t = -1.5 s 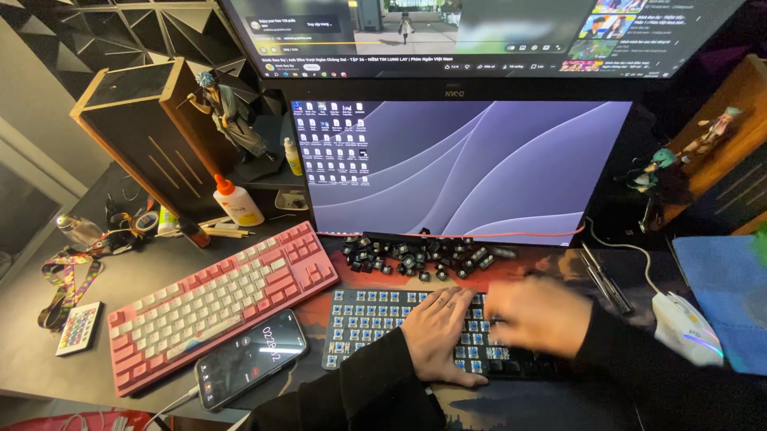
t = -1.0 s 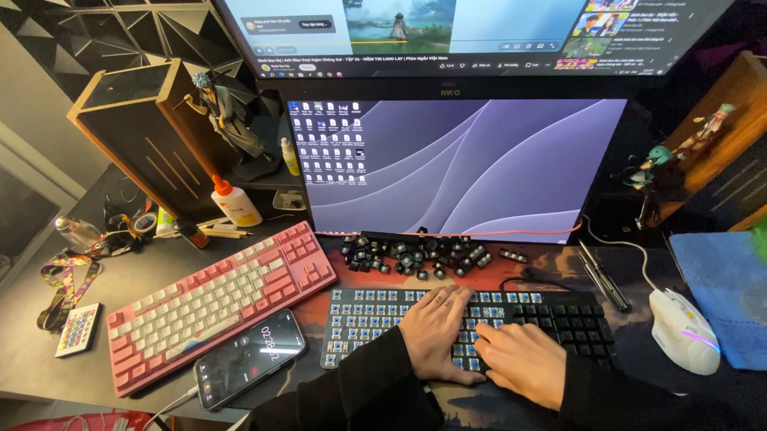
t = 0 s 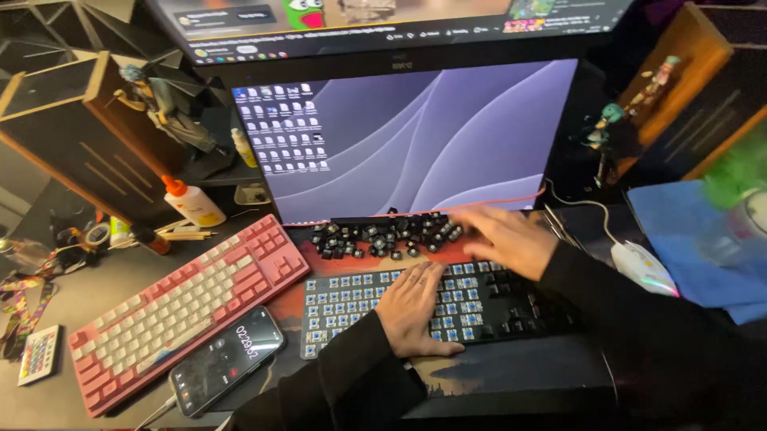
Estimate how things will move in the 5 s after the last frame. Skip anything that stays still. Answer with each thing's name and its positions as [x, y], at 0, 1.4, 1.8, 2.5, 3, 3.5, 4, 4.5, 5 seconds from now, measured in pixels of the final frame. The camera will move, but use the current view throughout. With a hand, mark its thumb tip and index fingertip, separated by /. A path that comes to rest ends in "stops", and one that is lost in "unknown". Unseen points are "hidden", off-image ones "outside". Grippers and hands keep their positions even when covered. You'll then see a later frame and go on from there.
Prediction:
white wired gaming mouse: [644, 268] [644, 268] [643, 278] [641, 283] [639, 285] [638, 275] [642, 268] [636, 270] [633, 272]
left hand: [463, 350]/[442, 264] [477, 350]/[462, 263] [483, 352]/[473, 259] [484, 354]/[477, 260] stops
right hand: [467, 250]/[448, 217] [512, 263]/[501, 223] [625, 285]/[635, 246] [631, 289]/[630, 257] [630, 292]/[629, 262] [626, 281]/[629, 252] [631, 278]/[633, 251] [626, 280]/[627, 250] [624, 281]/[626, 250]

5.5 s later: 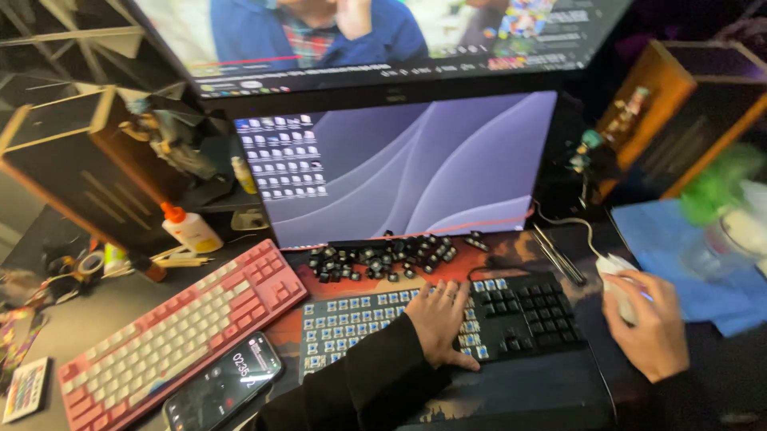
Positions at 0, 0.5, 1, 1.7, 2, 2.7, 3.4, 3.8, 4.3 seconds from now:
right hand: [610, 294]/[607, 276] [512, 315]/[502, 292] [490, 320]/[485, 296] [489, 307]/[488, 299] [470, 252]/[458, 244] [485, 307]/[484, 289] [482, 284]/[482, 276] [495, 312]/[491, 285] [500, 318]/[503, 295]

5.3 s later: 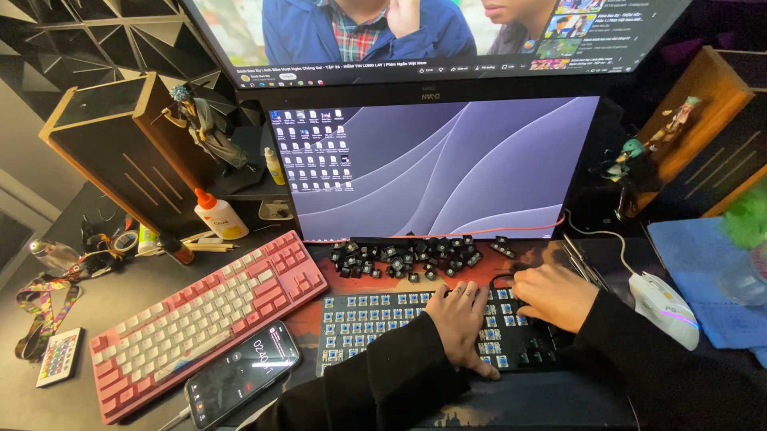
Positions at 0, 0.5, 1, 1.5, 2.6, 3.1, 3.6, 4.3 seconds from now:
right hand: [522, 313]/[531, 302] [527, 308]/[527, 311] [549, 322]/[528, 305] [547, 318]/[523, 303] [534, 324]/[535, 297] [537, 325]/[540, 310] [534, 314]/[537, 304] [552, 310]/[527, 299]

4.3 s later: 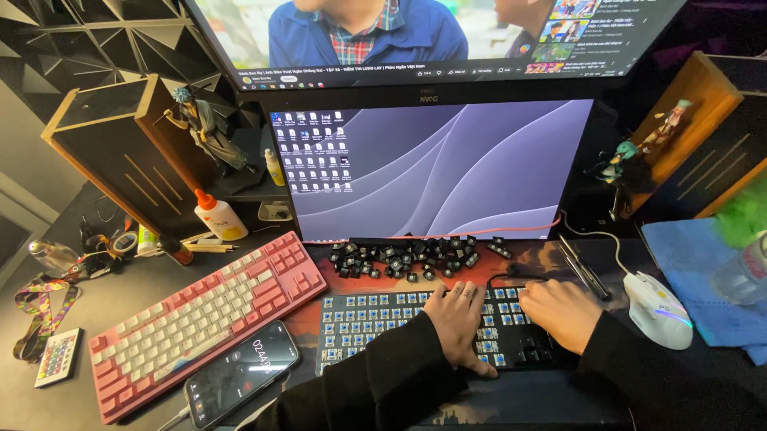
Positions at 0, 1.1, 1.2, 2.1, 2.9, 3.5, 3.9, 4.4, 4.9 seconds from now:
left hand: [496, 379]/[485, 280] [495, 378]/[484, 280] [496, 377]/[485, 279] [497, 376]/[483, 280] [495, 376]/[484, 283] [496, 378]/[484, 283] [514, 377]/[494, 274] [513, 373]/[506, 281] [510, 374]/[501, 291]
right hand: [548, 309]/[524, 299] [475, 251]/[453, 228] [473, 244]/[458, 227] [523, 368]/[532, 349] [521, 356]/[530, 339] [523, 343]/[525, 320] [529, 366]/[527, 337] [530, 368]/[527, 345] [529, 356]/[532, 354]

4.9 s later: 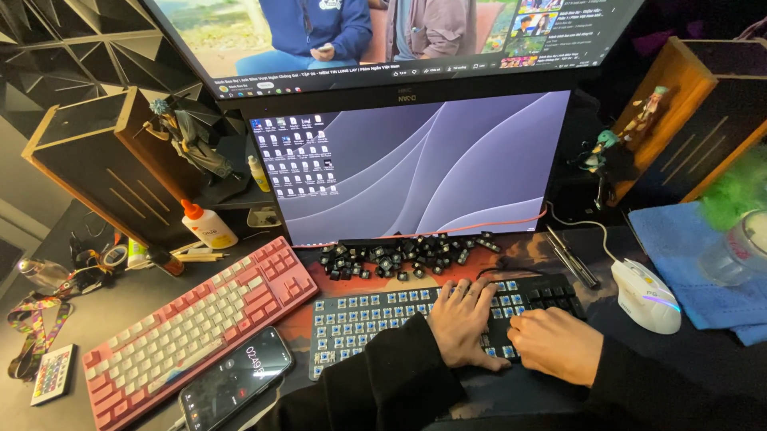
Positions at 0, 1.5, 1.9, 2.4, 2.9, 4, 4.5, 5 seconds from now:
left hand: [505, 368]/[492, 285] [507, 368]/[489, 279] [509, 366]/[488, 279] [507, 367]/[489, 279] [507, 368]/[490, 279] [522, 369]/[500, 274] [541, 367]/[513, 270] [541, 366]/[513, 271]
right hand: [523, 349]/[526, 347] [511, 298]/[511, 286] [504, 275]/[494, 264] [535, 362]/[540, 344] [532, 355]/[540, 338] [517, 275]/[535, 285] [521, 270]/[532, 284] [528, 271]/[539, 283]

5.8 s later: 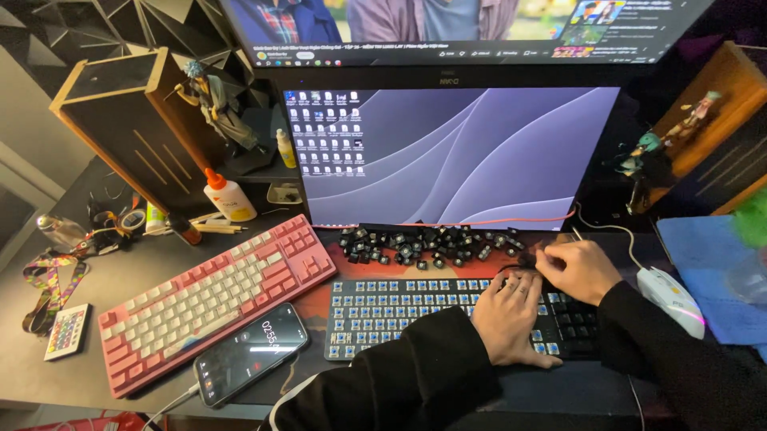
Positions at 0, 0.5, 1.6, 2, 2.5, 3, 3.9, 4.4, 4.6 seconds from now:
right hand: [539, 254]/[560, 271] [489, 250]/[490, 253] [431, 216]/[453, 216] [487, 234]/[490, 230] [606, 342]/[607, 318] [596, 292]/[601, 303] [602, 307]/[593, 318] [582, 276]/[588, 285] [587, 287]/[593, 298]

